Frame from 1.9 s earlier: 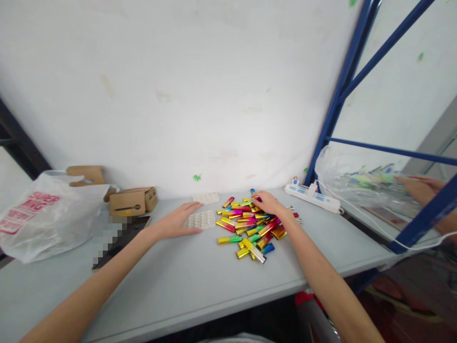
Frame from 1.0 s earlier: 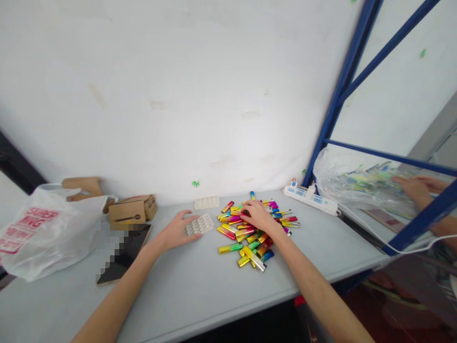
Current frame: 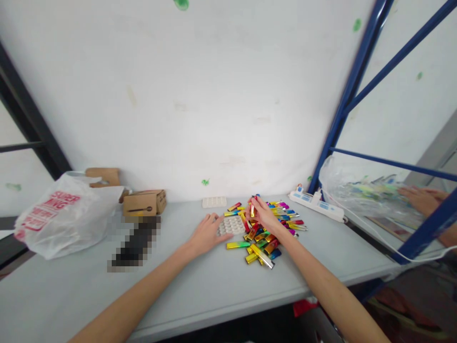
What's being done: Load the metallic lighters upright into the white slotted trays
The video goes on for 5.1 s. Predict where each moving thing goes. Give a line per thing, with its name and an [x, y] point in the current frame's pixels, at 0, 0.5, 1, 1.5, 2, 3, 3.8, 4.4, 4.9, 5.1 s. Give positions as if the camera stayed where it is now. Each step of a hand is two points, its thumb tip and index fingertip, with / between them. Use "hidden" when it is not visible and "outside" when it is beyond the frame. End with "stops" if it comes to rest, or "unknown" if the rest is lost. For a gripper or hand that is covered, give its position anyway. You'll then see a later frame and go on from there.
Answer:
red and gold lighter: [252, 210] [251, 213] [236, 213] [222, 213] [218, 216] stops
magenta and gold lighter: hidden hidden hidden hidden hidden [245, 208] [236, 212] [235, 212] [227, 218] [220, 220]
left hand: [232, 235]/[228, 218] [220, 241]/[220, 223] [221, 241]/[217, 223] [221, 240]/[217, 223] [220, 240]/[219, 222] [221, 240]/[217, 223] [224, 240]/[217, 227] [224, 240]/[218, 226] unknown
right hand: [252, 199]/[249, 204] [248, 204]/[254, 215] unknown

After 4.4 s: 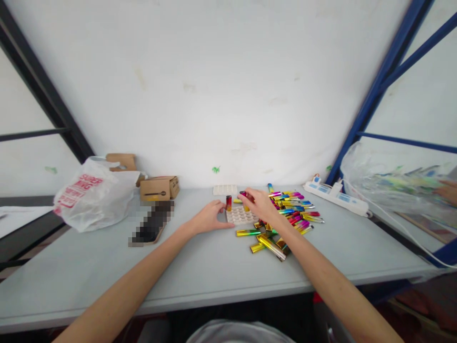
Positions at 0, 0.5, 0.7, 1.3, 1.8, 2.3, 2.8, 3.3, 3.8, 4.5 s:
magenta and gold lighter: [246, 198] [237, 205] [230, 206] [226, 204] stops
gold and silver lighter: [273, 248] [273, 248] [273, 248] [273, 248] [273, 248] [272, 253] [260, 243] [265, 246] stops
right hand: [239, 197]/[243, 203] [232, 206]/[233, 207] [227, 207]/[231, 204] [254, 197]/[253, 197] [261, 204]/[255, 201] [272, 264]/[267, 235] [254, 243]/[255, 221] [256, 194]/[255, 194] [255, 199]/[252, 197] [256, 188]/[253, 187]

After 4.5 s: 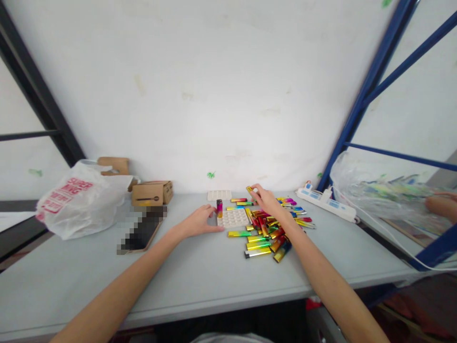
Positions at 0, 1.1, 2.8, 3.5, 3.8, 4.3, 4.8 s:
green and gold lighter: [252, 191] [248, 202] [224, 212] stops
red and gold lighter: [239, 200] [239, 200] [239, 200] [243, 201] [244, 203] [256, 202] [249, 199]
right hand: [251, 194]/[248, 193] [245, 191]/[250, 207] [222, 218]/[232, 218] [244, 205]/[242, 201] [243, 207]/[245, 202] [249, 206]/[253, 206] [245, 193]/[244, 202]

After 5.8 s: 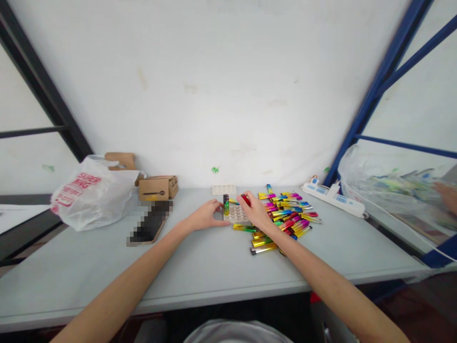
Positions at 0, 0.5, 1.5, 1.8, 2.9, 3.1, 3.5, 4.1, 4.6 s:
red and gold lighter: [246, 200] [233, 208] [227, 209] stops
blue and gold lighter: [268, 189] [268, 189] [269, 190] [269, 190] [254, 197] [249, 199] [245, 202] [234, 211] [231, 211]

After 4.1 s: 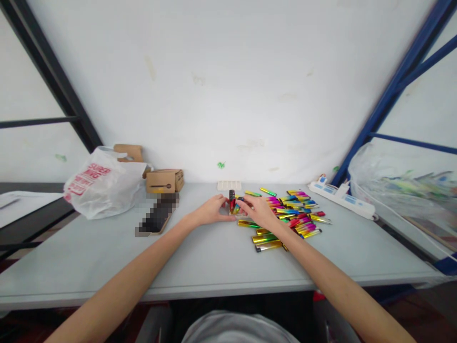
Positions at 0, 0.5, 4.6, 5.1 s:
right hand: [237, 202]/[241, 210] [233, 206]/[235, 210] [250, 200]/[253, 207] [249, 200]/[253, 207]

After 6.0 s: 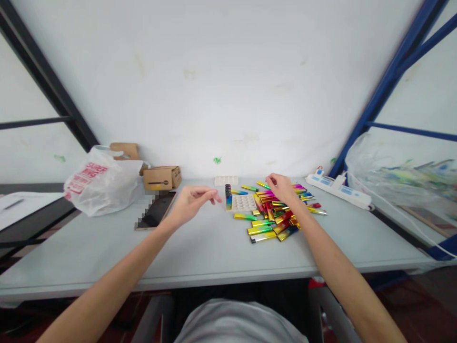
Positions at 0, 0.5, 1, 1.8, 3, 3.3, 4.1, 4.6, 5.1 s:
green and gold lighter: [263, 185] [263, 184] [261, 181] [254, 183] [240, 190] [237, 191] [236, 189] [235, 192] [232, 192]
left hand: [219, 191]/[219, 201] [221, 184]/[209, 201] [215, 184]/[208, 200] [224, 192]/[218, 204] [220, 196]/[215, 199] [234, 213]/[229, 184] [231, 213]/[228, 182] [231, 213]/[228, 183] [227, 214]/[223, 182]
right hand: [267, 179]/[267, 185] [266, 187]/[267, 185] [263, 182]/[261, 180] [248, 180]/[251, 190] [238, 189]/[241, 194] [236, 193]/[238, 195] [235, 190]/[237, 193] [235, 194]/[236, 195] [247, 192]/[244, 191]

